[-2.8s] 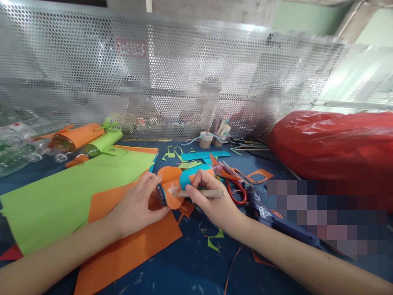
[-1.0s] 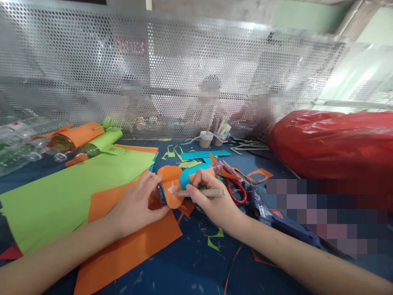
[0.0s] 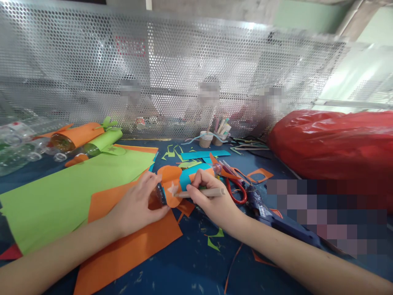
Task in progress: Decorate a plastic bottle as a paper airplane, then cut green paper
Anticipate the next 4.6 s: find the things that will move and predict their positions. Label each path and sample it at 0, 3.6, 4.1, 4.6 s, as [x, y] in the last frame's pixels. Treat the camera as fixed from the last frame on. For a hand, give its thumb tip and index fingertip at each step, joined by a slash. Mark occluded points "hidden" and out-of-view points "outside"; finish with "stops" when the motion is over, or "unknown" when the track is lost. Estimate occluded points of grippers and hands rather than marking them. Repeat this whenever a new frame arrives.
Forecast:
gray marker pen: [199, 193] [196, 193] [196, 193] [204, 187]
right hand: [187, 186]/[197, 193] [180, 189]/[191, 193] [182, 190]/[192, 194] [193, 175]/[201, 184]

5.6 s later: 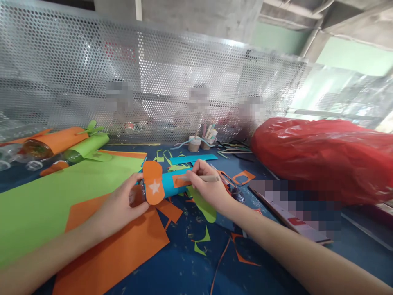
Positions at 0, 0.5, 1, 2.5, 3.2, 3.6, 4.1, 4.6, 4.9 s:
gray marker pen: [199, 179] [197, 180] [201, 179] [207, 174] [203, 174] [199, 177] [200, 177] [205, 174] [204, 174]

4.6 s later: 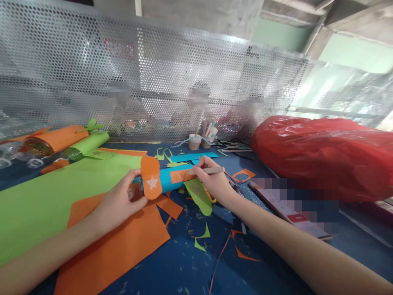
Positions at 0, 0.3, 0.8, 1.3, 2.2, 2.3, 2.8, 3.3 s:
gray marker pen: [206, 171] [204, 171] [213, 167] [211, 168] [206, 170] [206, 170] [211, 167] [210, 167]

